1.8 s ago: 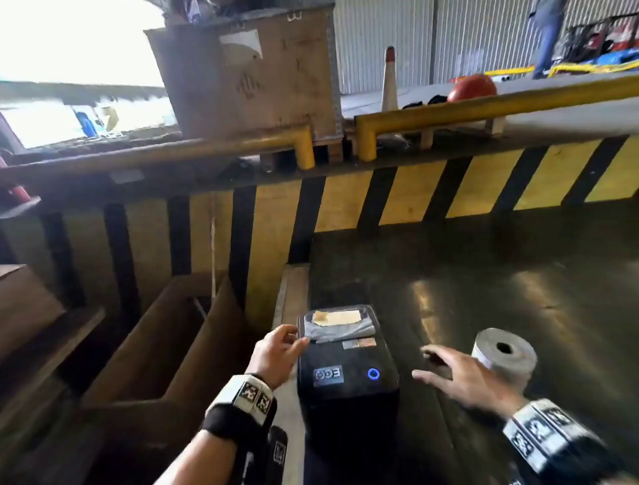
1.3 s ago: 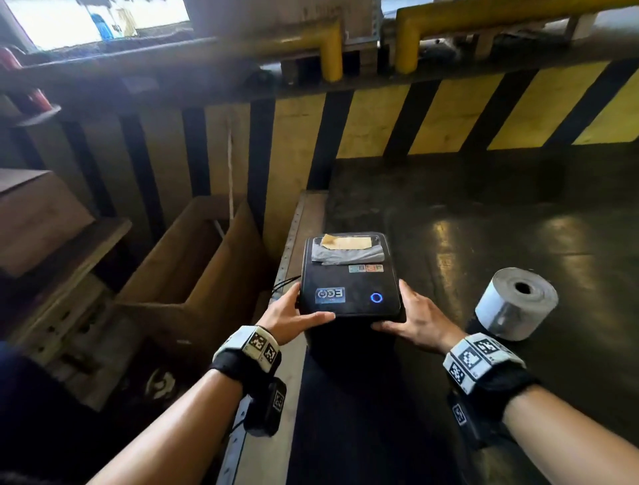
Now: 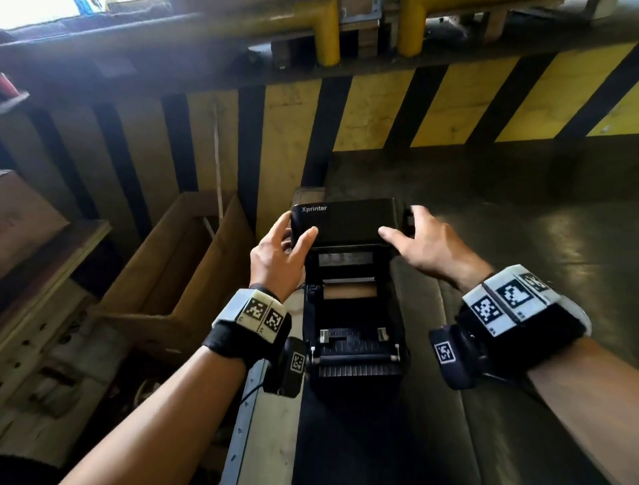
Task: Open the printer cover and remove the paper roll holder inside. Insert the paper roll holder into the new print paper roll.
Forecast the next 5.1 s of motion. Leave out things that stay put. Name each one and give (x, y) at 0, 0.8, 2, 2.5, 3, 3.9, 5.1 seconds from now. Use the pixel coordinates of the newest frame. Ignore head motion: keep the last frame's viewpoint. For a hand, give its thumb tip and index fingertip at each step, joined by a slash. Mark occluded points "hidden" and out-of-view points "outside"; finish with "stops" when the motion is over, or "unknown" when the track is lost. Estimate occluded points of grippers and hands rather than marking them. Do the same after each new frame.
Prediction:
black roll holder spindle: (349, 291) (349, 291) (498, 285) (530, 357) (519, 389) (587, 409) hidden
black holder end plate: hidden (324, 288) (424, 286) (450, 367) (430, 432) hidden hidden
empty brown cardboard core: (349, 291) (349, 291) (485, 289) (523, 359) (513, 395) (481, 420) (496, 442)
left hand: (315, 229)/(298, 211) (325, 279)/(315, 268) (432, 300)/(428, 283) (458, 373)/(450, 350) (431, 446)/(416, 406) (458, 435)/(440, 405) (501, 351)/(499, 315)
right hand: (380, 228)/(403, 216) (384, 300)/(388, 264) (558, 288)/(552, 260) (573, 346)/(569, 336) (558, 375)/(543, 360) (623, 399)/(608, 386) (518, 330)/(533, 286)

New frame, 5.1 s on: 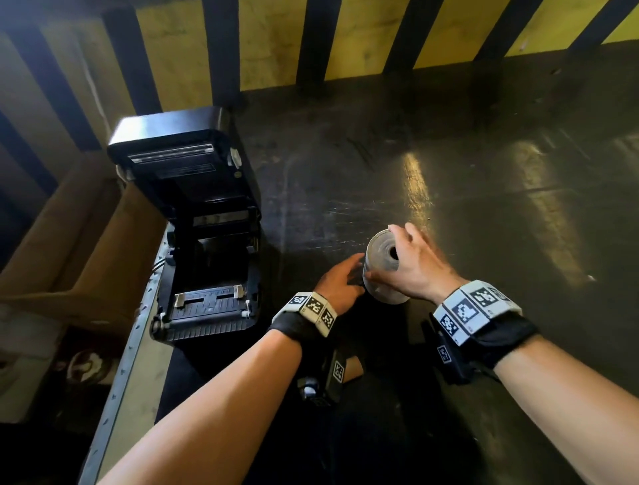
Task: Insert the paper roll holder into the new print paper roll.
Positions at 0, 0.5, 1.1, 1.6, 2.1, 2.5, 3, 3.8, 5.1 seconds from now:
black roll holder spindle: hidden hidden (399, 359) (399, 359) (399, 359) (399, 359) (399, 359) (408, 357) (416, 254)
white print paper roll: (389, 266) (384, 271) (361, 267) (353, 287) (352, 289) (347, 289) (350, 291) (349, 293) (349, 249)
small white tape piece: hidden hidden (364, 282) (357, 296) (368, 300) (428, 278) (428, 290) (433, 296) (433, 296)
left hand: (358, 294)/(365, 259) (371, 286)/(338, 239) (350, 276)/(330, 233) (349, 284)/(331, 244) (351, 279)/(336, 255) (343, 282)/(328, 257) (341, 291)/(328, 251) (345, 299)/(331, 257) (328, 270)/(328, 204)
right hand: (366, 275)/(391, 229) (388, 246)/(403, 234) (390, 227)/(388, 219) (359, 280)/(361, 273) (383, 306)/(381, 301) (432, 277)/(433, 275) (431, 289)/(440, 281) (436, 343)/(439, 333) (421, 245)/(418, 233)

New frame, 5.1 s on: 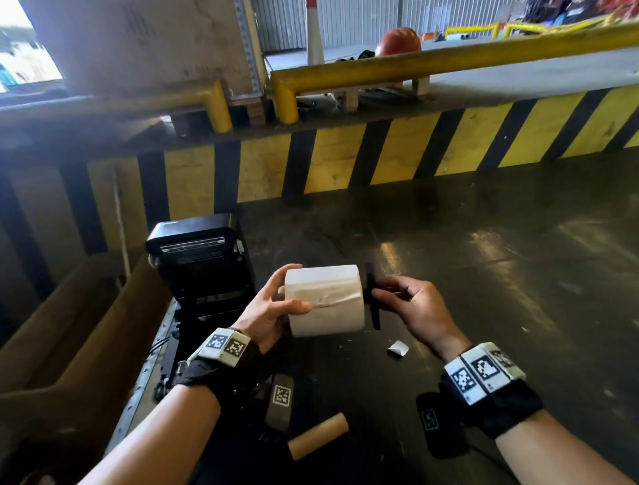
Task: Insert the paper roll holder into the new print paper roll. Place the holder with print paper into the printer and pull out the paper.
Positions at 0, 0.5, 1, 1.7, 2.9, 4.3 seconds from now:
black roll holder spindle: (368, 296) (359, 302) (340, 337) (329, 359) (273, 306) (193, 290)
black holder end plate: hidden hidden hidden (253, 447) (231, 293) (124, 306)
white print paper roll: (324, 300) (320, 305) (308, 348) (327, 360) (273, 304) (160, 298)
left hand: (310, 310)/(308, 269) (302, 319)/(301, 274) (285, 366)/(274, 325) (266, 460)/(255, 442) (211, 306)/(215, 276) (134, 307)/(151, 289)
right hand: (373, 293)/(371, 285) (356, 276)/(332, 282) (322, 322)/(318, 318) (344, 333)/(333, 335) (306, 278)/(281, 280) (196, 279)/(201, 278)

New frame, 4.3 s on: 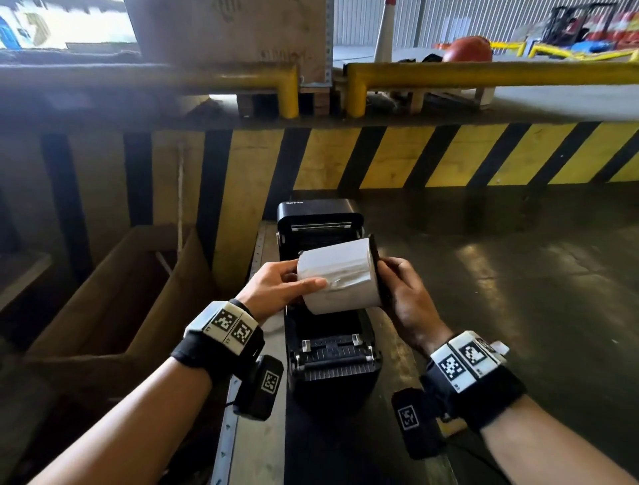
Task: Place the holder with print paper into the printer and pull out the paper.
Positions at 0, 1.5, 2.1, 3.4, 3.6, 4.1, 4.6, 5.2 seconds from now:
black roll holder spindle: (372, 272) (353, 301) (354, 303) (354, 303) (354, 303) (354, 303) hidden hidden
black holder end plate: (298, 280) (297, 303) (297, 306) (298, 306) (298, 306) (298, 306) hidden hidden
white print paper roll: (338, 276) (326, 307) stops
left hand: (331, 282)/(327, 267) (318, 315)/(303, 288) (319, 318)/(298, 295) (310, 331)/(304, 337) (310, 336)/(304, 338) (311, 338)/(305, 338) (310, 339)/(303, 336) (323, 354)/(322, 349)
right hand: (374, 262)/(370, 261) (353, 304)/(350, 298) (343, 309)/(353, 317) (347, 330)/(350, 331) (346, 327)/(351, 328) (346, 327)/(351, 326) (348, 329)/(350, 329) (352, 329)/(357, 327)

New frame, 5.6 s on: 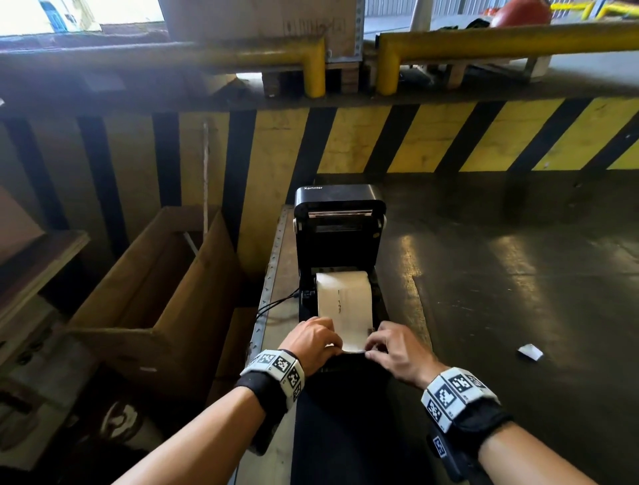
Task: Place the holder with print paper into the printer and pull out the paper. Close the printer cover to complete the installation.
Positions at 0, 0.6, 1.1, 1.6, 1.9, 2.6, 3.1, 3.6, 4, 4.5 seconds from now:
black printer cover: (339, 225) (339, 225) (339, 225) (339, 227) (339, 226) (348, 251) (349, 298) (349, 303) stops
left hand: (343, 345)/(343, 343) (339, 382)/(340, 380) (341, 416)/(340, 410) (299, 201)/(288, 191) (310, 186)/(296, 177) (318, 250)/(305, 227) (326, 351)/(305, 300) (341, 352)/(316, 300) stops
right hand: (364, 351)/(365, 348) (372, 387)/(375, 386) (378, 416)/(378, 413) (378, 236)/(380, 228) (367, 186)/(376, 177) (373, 254)/(390, 227) (375, 352)/(395, 304) (368, 346)/(393, 298) stops

